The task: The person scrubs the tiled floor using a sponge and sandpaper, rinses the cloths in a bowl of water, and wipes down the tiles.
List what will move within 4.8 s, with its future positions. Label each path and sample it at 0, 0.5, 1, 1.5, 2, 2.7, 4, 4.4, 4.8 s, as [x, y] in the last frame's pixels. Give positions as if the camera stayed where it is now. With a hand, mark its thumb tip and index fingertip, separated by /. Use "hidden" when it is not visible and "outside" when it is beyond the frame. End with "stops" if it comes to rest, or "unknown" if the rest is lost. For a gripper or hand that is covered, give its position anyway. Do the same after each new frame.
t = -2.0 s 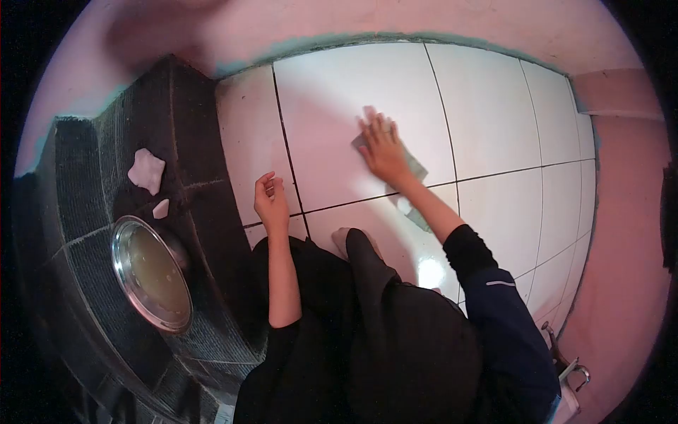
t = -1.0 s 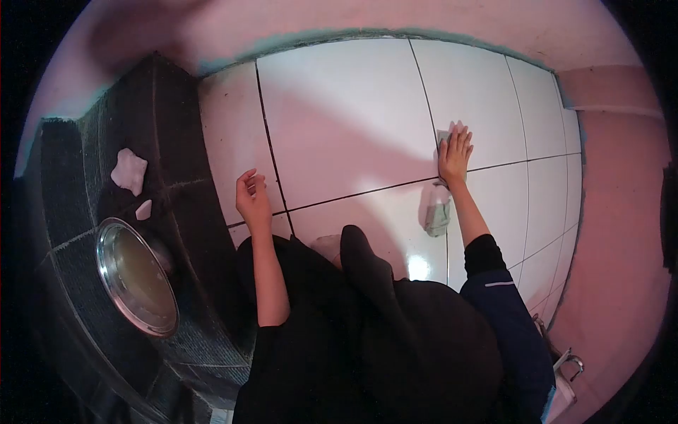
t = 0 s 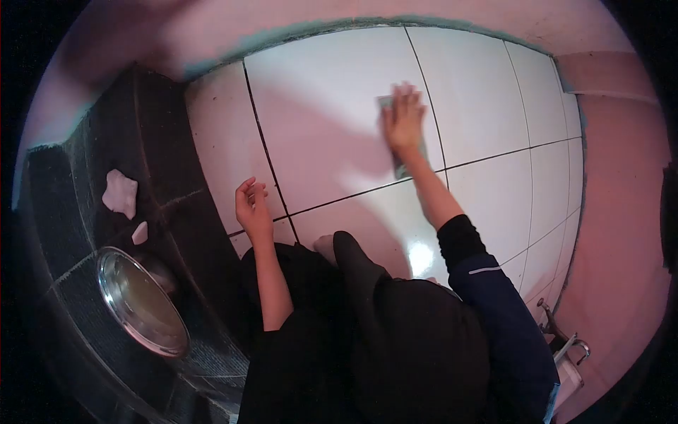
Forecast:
folded grey-green cloth: [404, 136] [355, 110] [280, 131] [364, 69] [359, 81] [356, 74] [408, 73] [351, 116] [327, 169]
right hand: [385, 105]/[398, 84] [331, 84]/[344, 60] [263, 142]/[252, 121] [348, 62]/[350, 42] [339, 71]/[349, 52] [342, 68]/[341, 50] [395, 62]/[399, 46] [331, 115]/[340, 89] [308, 184]/[298, 161]

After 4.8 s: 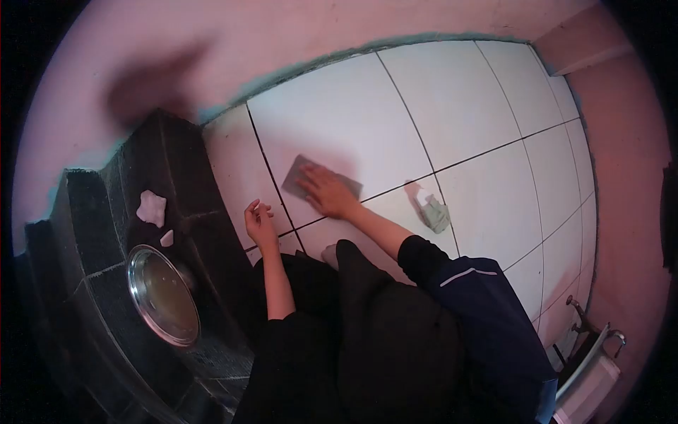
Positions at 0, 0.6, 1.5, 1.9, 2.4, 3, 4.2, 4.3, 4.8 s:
folded grey-green cloth: [322, 185] [417, 160] [350, 169] [419, 153] [294, 212] [413, 130] [391, 98] [356, 103] [278, 133]
left hand: [261, 202]/[258, 198] [252, 211]/[250, 207] [250, 209]/[247, 205] [247, 212]/[244, 208] [248, 213]/[245, 209] [252, 204]/[248, 201] stops
right hand: [307, 200]/[296, 180] [403, 151]/[420, 137] [338, 176]/[331, 155] [404, 144]/[416, 128] [283, 222]/[271, 203] [395, 121]/[405, 103] [373, 88]/[383, 73] [337, 97]/[342, 78] [262, 144]/[253, 128]

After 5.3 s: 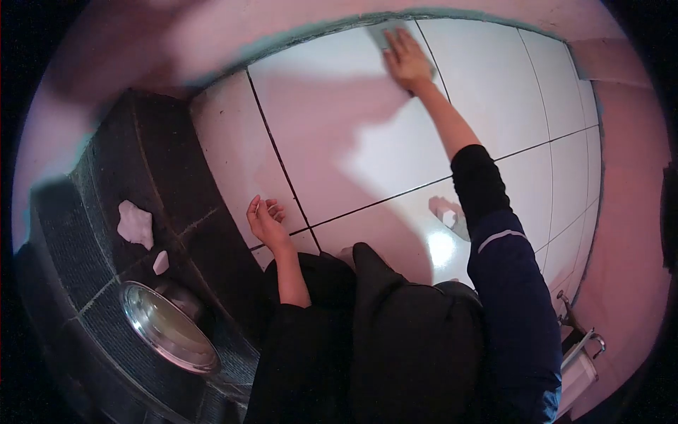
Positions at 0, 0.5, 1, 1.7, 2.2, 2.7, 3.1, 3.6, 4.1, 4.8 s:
folded grey-green cloth: [400, 55] [359, 130] [413, 139] [340, 205] [395, 197] stops
white chunk wrapped in green cloth: [457, 222] [457, 222] [457, 222] [457, 222] [457, 222] [469, 205] [438, 221] [435, 167] [383, 153] [371, 129]
left hand: [258, 197]/[257, 194] [263, 194]/[261, 190] [261, 201]/[258, 196] [295, 210]/[288, 201] [349, 229]/[348, 216] [404, 242]/[403, 220] [399, 245]/[399, 222] [400, 246]/[398, 218] [407, 233]/[403, 210] [411, 234]/[407, 210]
right hand: [385, 49]/[387, 28] [339, 135]/[339, 107] [399, 136]/[401, 111] [325, 219]/[313, 198] [443, 220]/[463, 189] [465, 215]/[461, 202] [460, 226]/[424, 200] [429, 166]/[438, 146] [379, 162]/[390, 140] [365, 139]/[381, 118]

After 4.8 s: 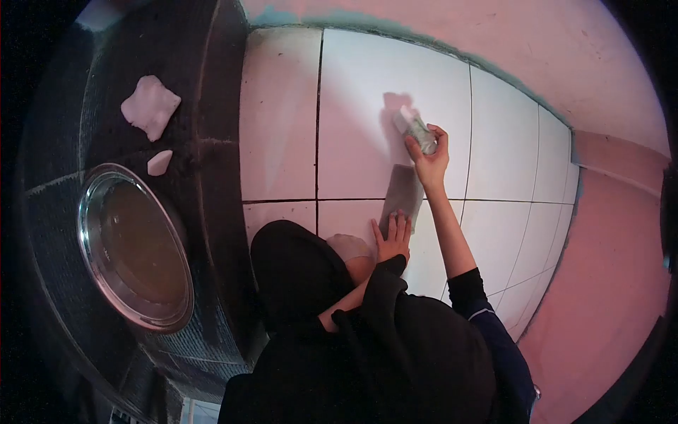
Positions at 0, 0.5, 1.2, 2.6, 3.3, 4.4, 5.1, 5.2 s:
white chunk wrapped in green cloth: [415, 130] [409, 142] [384, 121] [392, 107] [397, 111] [364, 141] [370, 112] [352, 141]
right hand: [408, 136]/[426, 125] [408, 145]/[424, 133] [390, 125]/[396, 107] [392, 111]/[398, 93] [397, 117]/[401, 99] [369, 143]/[371, 123] [368, 119]/[374, 103] [355, 151]/[357, 131]

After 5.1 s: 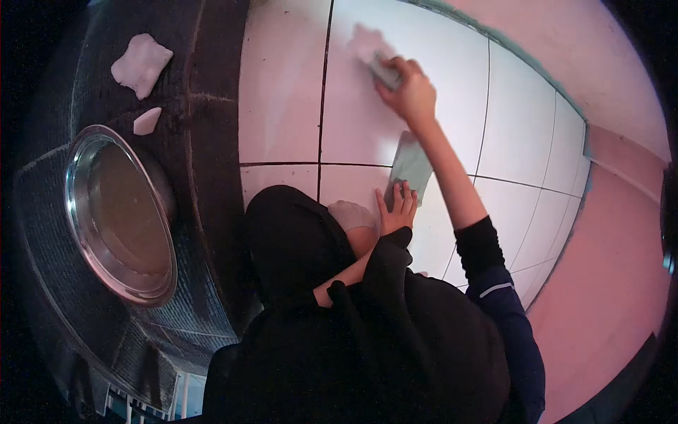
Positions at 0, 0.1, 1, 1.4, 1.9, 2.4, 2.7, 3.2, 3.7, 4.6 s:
folded grey-green cloth: [411, 173] [411, 173] [411, 176] [415, 169] [352, 140] [367, 78] [413, 101] [358, 112] [400, 102] [381, 90]
white chunk wrapped in green cloth: [382, 69] [362, 99] [368, 100] [433, 72] [462, 93] [474, 91] [473, 88] [474, 93] [476, 98] [476, 101]
left hand: [408, 219]/[413, 188] [409, 217]/[413, 187] [413, 218]/[414, 187] [428, 181]/[432, 150] [360, 128]/[333, 105] [385, 65]/[367, 38] [430, 99]/[425, 70] [366, 98]/[347, 74] [415, 97]/[413, 70] [395, 82]/[385, 54]
right hand: [379, 80]/[387, 64] [364, 112]/[366, 91] [372, 112]/[374, 92] [422, 74]/[437, 65] [455, 95]/[467, 87] [468, 92]/[479, 89] [467, 89]/[479, 86] unknown

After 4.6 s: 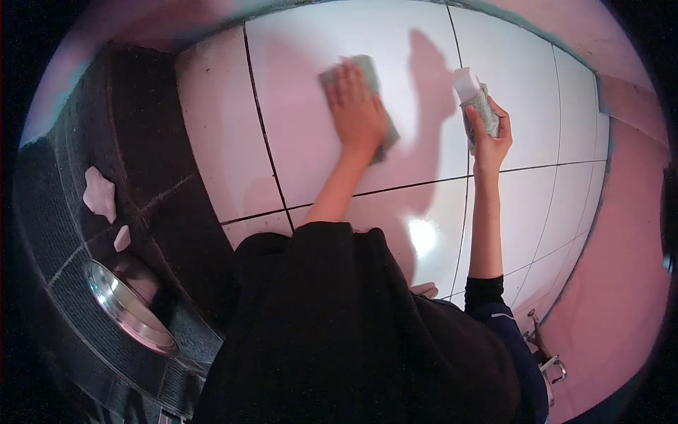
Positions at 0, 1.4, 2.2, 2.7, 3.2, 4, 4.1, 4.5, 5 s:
folded grey-green cloth: [359, 110] [389, 140] [413, 184] [414, 184] [414, 184] [414, 184] [414, 184] [430, 151] [352, 106]
white chunk wrapped in green cloth: [476, 103] [468, 106] [438, 111] [442, 105] [442, 107] [432, 111] [445, 93] [485, 102] [483, 103]
left hand: [375, 94]/[354, 65] [404, 125]/[392, 93] [429, 177]/[424, 146] [429, 178]/[426, 146] [429, 178]/[426, 147] [432, 180]/[424, 147] [433, 183]/[426, 149] [445, 164]/[454, 136] [374, 98]/[361, 67]
right hand: [469, 104]/[483, 97] [459, 114]/[474, 100] [432, 119]/[443, 99] [436, 112]/[445, 92] [434, 118]/[441, 95] [427, 118]/[437, 96] [435, 104]/[447, 86] [475, 106]/[487, 94] [475, 107]/[488, 95]

